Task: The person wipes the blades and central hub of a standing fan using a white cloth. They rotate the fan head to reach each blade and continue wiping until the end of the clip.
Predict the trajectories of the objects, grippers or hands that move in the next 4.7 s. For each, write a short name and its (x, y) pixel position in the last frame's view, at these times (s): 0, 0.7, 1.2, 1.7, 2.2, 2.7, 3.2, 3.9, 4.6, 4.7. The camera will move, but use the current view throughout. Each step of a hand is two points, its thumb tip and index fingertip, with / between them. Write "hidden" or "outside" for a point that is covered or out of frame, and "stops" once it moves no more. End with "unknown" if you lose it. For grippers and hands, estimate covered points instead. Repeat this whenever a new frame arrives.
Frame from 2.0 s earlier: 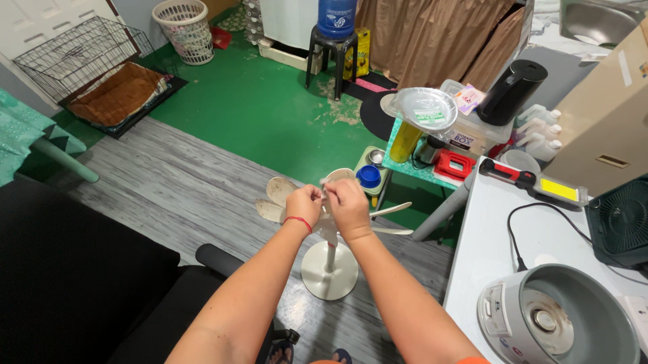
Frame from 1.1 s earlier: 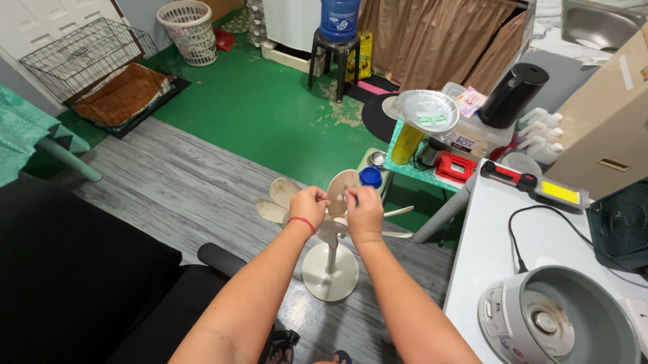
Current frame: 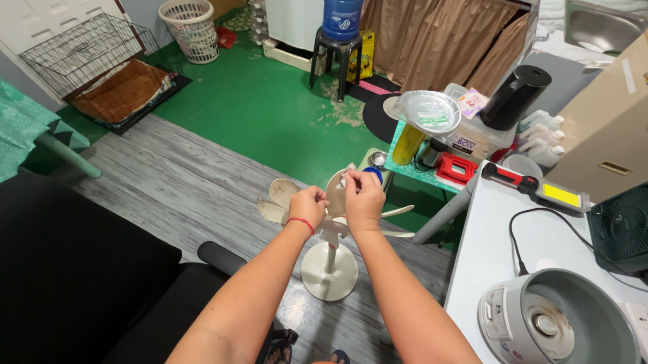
small crumpled soiled wipe: (344, 180) (335, 202) (342, 205) (349, 208) (355, 210) (347, 189) (358, 211) (362, 156) (389, 199) (394, 208)
left hand: (326, 202)/(324, 198) (329, 198)/(325, 197) (325, 182)/(323, 194) (334, 200)/(331, 196) (332, 201)/(328, 198) (338, 200)/(328, 194) (335, 197)/(331, 195) (330, 198)/(328, 195) (325, 208)/(319, 200) (330, 205)/(327, 200)
right hand: (348, 175)/(350, 172) (338, 201)/(342, 199) (331, 196)/(333, 195) (342, 213)/(343, 212) (350, 204)/(347, 201) (356, 180)/(344, 181) (369, 203)/(368, 199) (371, 155)/(374, 153) (397, 197)/(394, 194) (400, 201)/(398, 199)

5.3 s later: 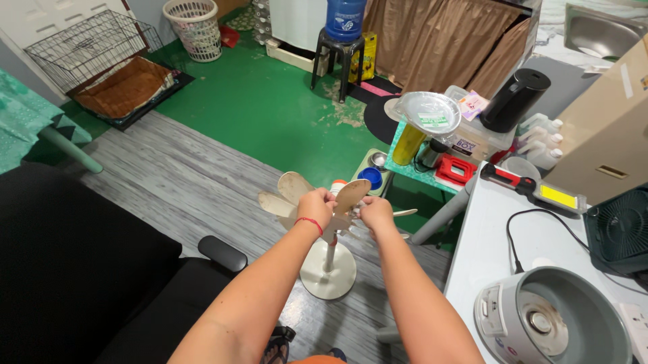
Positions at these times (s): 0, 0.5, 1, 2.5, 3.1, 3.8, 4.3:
small crumpled soiled wipe: (357, 210) (362, 196) (365, 182) (364, 187) (346, 178) (341, 176) (353, 171)
right hand: (360, 209)/(359, 200) (361, 197)/(362, 189) (365, 183)/(364, 174) (374, 181)/(377, 176) (350, 187)/(350, 182) (339, 183)/(341, 178) (355, 172)/(359, 170)

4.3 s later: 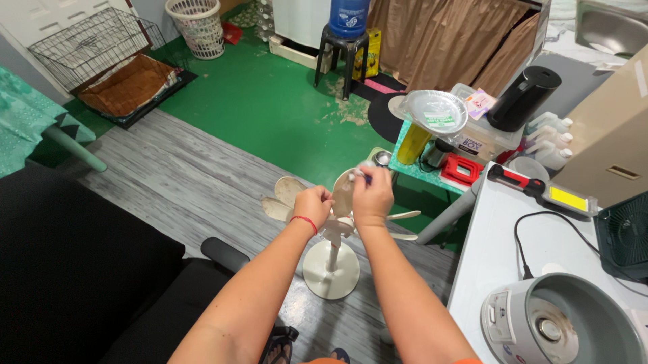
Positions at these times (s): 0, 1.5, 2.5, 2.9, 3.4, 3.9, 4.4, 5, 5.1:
small crumpled soiled wipe: (357, 173) (357, 170) (338, 206) (336, 204) (335, 206) (383, 165) (362, 188) (339, 182) (344, 184)
left hand: (332, 201)/(330, 199) (330, 202)/(328, 199) (329, 205)/(331, 199) (324, 204)/(328, 199) (329, 207)/(331, 200) (309, 206)/(309, 199) (328, 198)/(319, 194) (333, 197)/(329, 196) (336, 197)/(331, 194)
right hand: (359, 174)/(364, 172) (355, 169)/(363, 171) (343, 202)/(346, 197) (340, 201)/(344, 198) (334, 207)/(341, 208) (384, 165)/(389, 160) (363, 190)/(362, 186) (347, 154)/(337, 180) (343, 154)/(336, 188)

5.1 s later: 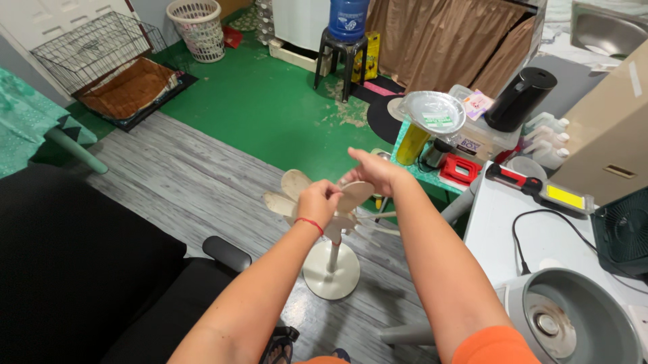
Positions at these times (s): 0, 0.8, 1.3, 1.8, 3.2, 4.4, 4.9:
cream standing fan with bare blades: (338, 219) (337, 220) (340, 217) (338, 218) (339, 218) (335, 237) (335, 237)
small crumpled soiled wipe: (349, 180) (389, 193) (385, 187) (352, 218) (358, 186) (463, 348) outside
left hand: (340, 192)/(335, 190) (321, 208)/(311, 201) (334, 200)/(332, 199) (336, 199)/(333, 198) (335, 201)/(333, 199) (400, 293)/(396, 289) outside
right hand: (348, 150)/(341, 184) (393, 199)/(390, 194) (393, 185)/(387, 178) (353, 210)/(357, 204) (361, 175)/(357, 168) (467, 348)/(476, 345) outside

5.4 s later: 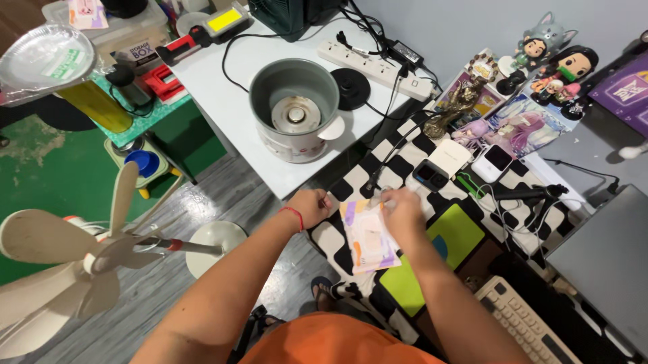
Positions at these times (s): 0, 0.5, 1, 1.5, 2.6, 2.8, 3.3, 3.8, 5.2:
small crumpled soiled wipe: (377, 200) (394, 194) (394, 194) (394, 194) (394, 194) (394, 194) (394, 194) (394, 194) hidden
clean white wipe: hidden hidden hidden hidden hidden hidden (372, 232) (378, 216) (71, 221)
pastel wet wipes pack: (370, 235) (374, 234) (372, 237) (372, 234) (376, 237) (375, 237) (377, 236) (377, 238) (288, 202)
left hand: (325, 210)/(326, 206) (351, 225)/(359, 218) (358, 221)/(351, 219) (346, 222)/(355, 221) (360, 246)/(374, 217) (358, 247)/(374, 217) (358, 246)/(373, 216) (356, 244)/(361, 217) (43, 236)/(42, 231)
right hand: (384, 208)/(385, 199) (379, 237)/(381, 236) (367, 232)/(375, 235) (373, 232)/(371, 235) (379, 235)/(379, 240) (380, 234)/(378, 238) (367, 233)/(373, 236) (395, 201)/(385, 205) (92, 183)/(77, 194)

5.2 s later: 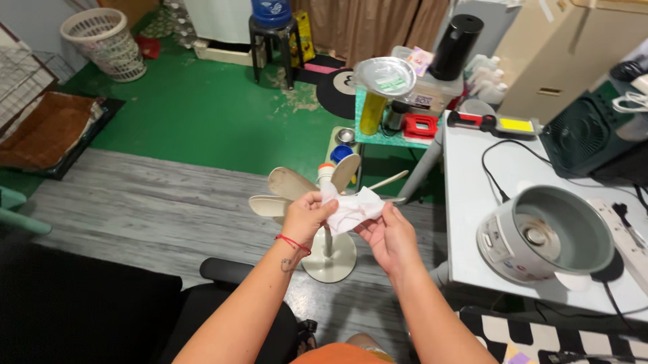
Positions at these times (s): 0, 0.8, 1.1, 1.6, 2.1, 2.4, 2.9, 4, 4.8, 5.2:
cream standing fan with bare blades: (322, 202) (317, 196) (317, 196) (317, 197) (318, 196) (316, 198) (314, 199) (312, 194) (305, 194) (311, 192)
clean white wipe: (353, 208) (348, 169) (338, 165) (337, 156) (345, 134) (329, 154) (324, 150) (323, 178) (322, 188) (321, 193)
left hand: (335, 203)/(333, 198) (321, 174)/(318, 171) (320, 170)/(317, 168) (320, 170)/(316, 169) (317, 169)/(313, 167) (317, 167)/(313, 167) (316, 169)/(313, 166) (321, 161)/(314, 165) (322, 153)/(317, 155) (318, 155)/(317, 155)
right hand: (387, 201)/(372, 198) (350, 169)/(346, 153) (340, 164)/(340, 157) (338, 160)/(339, 152) (347, 146)/(354, 137) (330, 168)/(331, 160) (328, 162)/(330, 156) (320, 183)/(323, 175) (309, 178)/(315, 172) (321, 192)/(322, 188)

